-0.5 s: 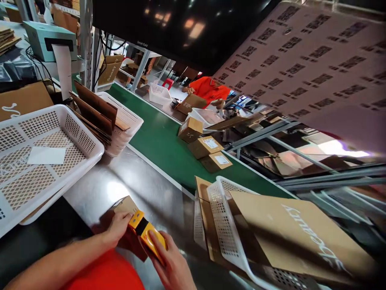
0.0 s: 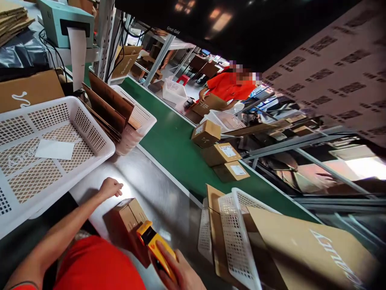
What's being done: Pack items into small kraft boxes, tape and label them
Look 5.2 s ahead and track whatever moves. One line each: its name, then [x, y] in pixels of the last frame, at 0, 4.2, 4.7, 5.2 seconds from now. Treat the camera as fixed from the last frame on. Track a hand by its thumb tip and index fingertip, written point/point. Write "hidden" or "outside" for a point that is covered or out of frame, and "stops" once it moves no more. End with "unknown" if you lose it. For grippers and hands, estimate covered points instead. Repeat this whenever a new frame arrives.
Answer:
yellow tape dispenser: [157, 248] hidden hidden outside
white shipping label: [55, 150] hidden hidden [120, 225]
right hand: [165, 271]/[157, 243] [47, 149]/[47, 147] [55, 156]/[49, 152] [125, 222]/[119, 206]

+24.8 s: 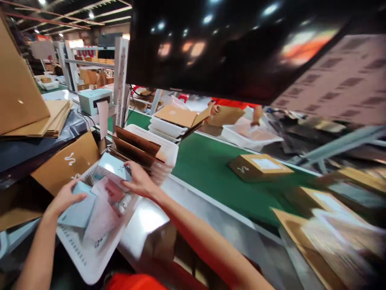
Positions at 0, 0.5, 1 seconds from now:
light blue product box: [115, 169] [199, 270] outside
light blue product box: [78, 205] [123, 233] outside
right hand: [124, 182]/[123, 166] outside/[216, 269] outside/[236, 284]

